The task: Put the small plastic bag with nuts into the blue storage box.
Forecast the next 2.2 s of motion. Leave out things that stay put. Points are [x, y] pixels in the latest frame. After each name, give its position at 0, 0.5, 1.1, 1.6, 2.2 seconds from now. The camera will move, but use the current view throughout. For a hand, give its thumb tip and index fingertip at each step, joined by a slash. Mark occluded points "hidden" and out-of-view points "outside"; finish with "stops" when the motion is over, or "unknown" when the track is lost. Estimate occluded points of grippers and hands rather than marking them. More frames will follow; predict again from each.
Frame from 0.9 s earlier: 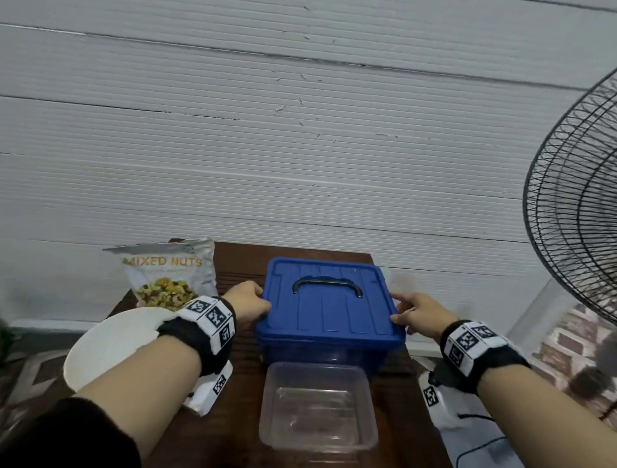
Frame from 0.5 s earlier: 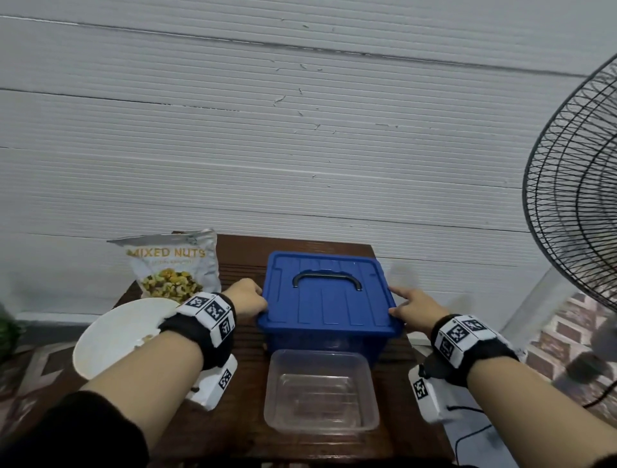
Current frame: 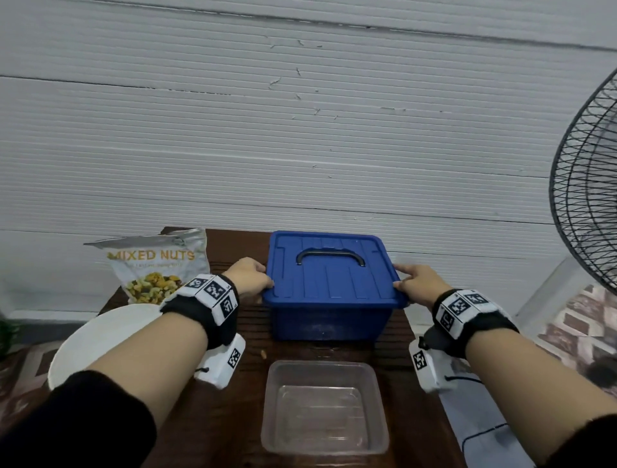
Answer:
clear plastic container: [324, 407] [324, 407] [324, 407] [327, 374] [326, 349]
left hand: [273, 287]/[275, 286] [272, 277]/[266, 269] [250, 336]/[251, 360] [243, 368]/[239, 389] [243, 375]/[237, 380]
right hand: [395, 286]/[392, 269] [385, 277]/[387, 262] [362, 374]/[380, 382] [363, 360]/[369, 368] [371, 362]/[368, 354]

